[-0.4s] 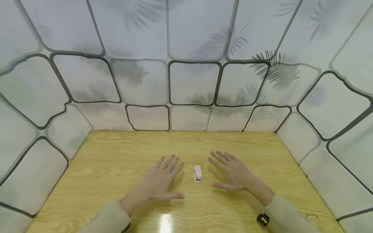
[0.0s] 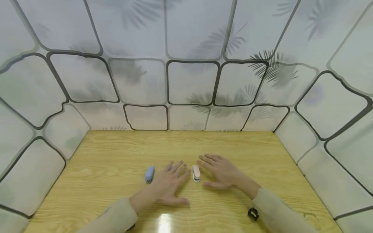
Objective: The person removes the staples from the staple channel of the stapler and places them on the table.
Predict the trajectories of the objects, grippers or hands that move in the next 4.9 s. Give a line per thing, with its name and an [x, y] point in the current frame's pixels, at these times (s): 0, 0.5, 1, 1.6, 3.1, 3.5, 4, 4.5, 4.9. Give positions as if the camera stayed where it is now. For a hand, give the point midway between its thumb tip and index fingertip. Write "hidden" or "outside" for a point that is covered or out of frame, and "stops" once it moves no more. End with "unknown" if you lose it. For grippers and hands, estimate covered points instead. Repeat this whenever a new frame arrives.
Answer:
pink mini stapler: [196, 173] [196, 173] [198, 174] [204, 175] [207, 176] [207, 176] [207, 175] [210, 175] [213, 174]
left hand: [190, 185] [194, 187] [197, 186] [201, 185] [202, 177] stops
right hand: [200, 172] [196, 173] [200, 173] [206, 173] [208, 175] [208, 175] [209, 174] [215, 170] [219, 168]

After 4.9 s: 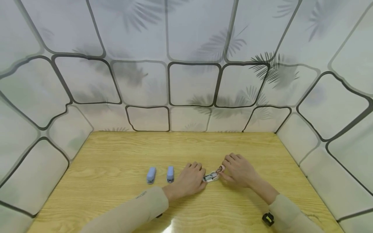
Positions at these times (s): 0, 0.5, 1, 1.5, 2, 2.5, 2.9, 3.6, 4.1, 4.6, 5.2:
strip of metal staples: hidden hidden hidden hidden hidden hidden hidden hidden [210, 173] [221, 171] [223, 183]
right hand: [220, 169] [223, 164] [224, 163] [223, 164] [220, 164] [216, 169] [214, 171] [211, 174] [213, 173] [224, 171] [225, 182]

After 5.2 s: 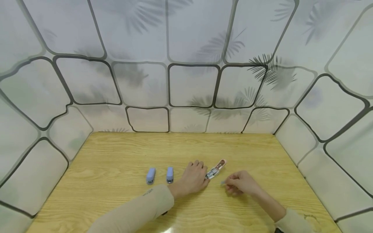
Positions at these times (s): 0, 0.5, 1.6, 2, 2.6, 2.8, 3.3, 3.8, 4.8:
blue mini stapler: [170, 175] [170, 175] [170, 175] [170, 175] [170, 174] [170, 174] [170, 175] [177, 176] [185, 176]
strip of metal staples: [223, 183] [220, 190] stops
left hand: [206, 176] [207, 175] [188, 176] [173, 174] [167, 176] [168, 177] [168, 176] [173, 178] [178, 179]
right hand: [224, 183] [222, 189] [207, 177] [191, 176] [175, 174] [173, 172] [171, 173] [178, 174] [188, 175]

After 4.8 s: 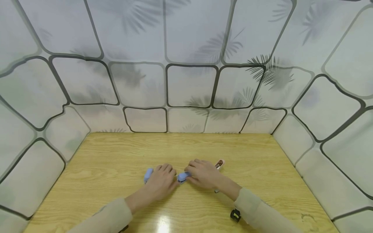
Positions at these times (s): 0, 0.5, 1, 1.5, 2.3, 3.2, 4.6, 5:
blue mini stapler: [183, 177] [183, 178] [183, 177] [184, 177] [184, 176] [187, 175] [192, 171] [190, 172]
right hand: [186, 175] [183, 177] [182, 178] [182, 177] [184, 175] [192, 170] [199, 161] [195, 164]

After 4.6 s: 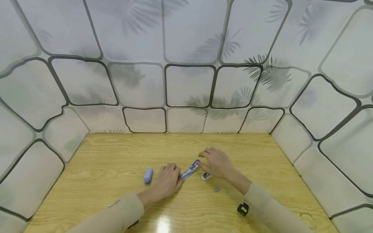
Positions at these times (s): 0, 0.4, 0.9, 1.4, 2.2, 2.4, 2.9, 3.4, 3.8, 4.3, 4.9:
blue mini stapler: [191, 171] [189, 171] [187, 173] [185, 173] [183, 174] [183, 175] [182, 174] [187, 171] [189, 170] [189, 170] [193, 166]
strip of metal staples: hidden hidden hidden hidden hidden hidden [183, 174] [188, 171] [191, 181] [190, 189] [189, 190]
right hand: [198, 161] [194, 164] [189, 170] [186, 173] [184, 175] [184, 175] [185, 175] [191, 171] [193, 180] [192, 188] [187, 180]

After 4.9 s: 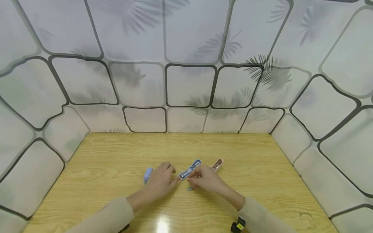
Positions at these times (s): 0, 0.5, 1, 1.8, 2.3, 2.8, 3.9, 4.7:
blue mini stapler: [147, 175] [147, 175] [148, 175] [147, 176] [150, 176] [151, 177] [152, 175] [157, 174]
left hand: [177, 176] [157, 176] [145, 180] [145, 181] [147, 179] [147, 180] stops
right hand: [188, 180] [168, 174] [155, 173] [150, 174] [154, 175] [153, 176] [153, 174] [162, 168]

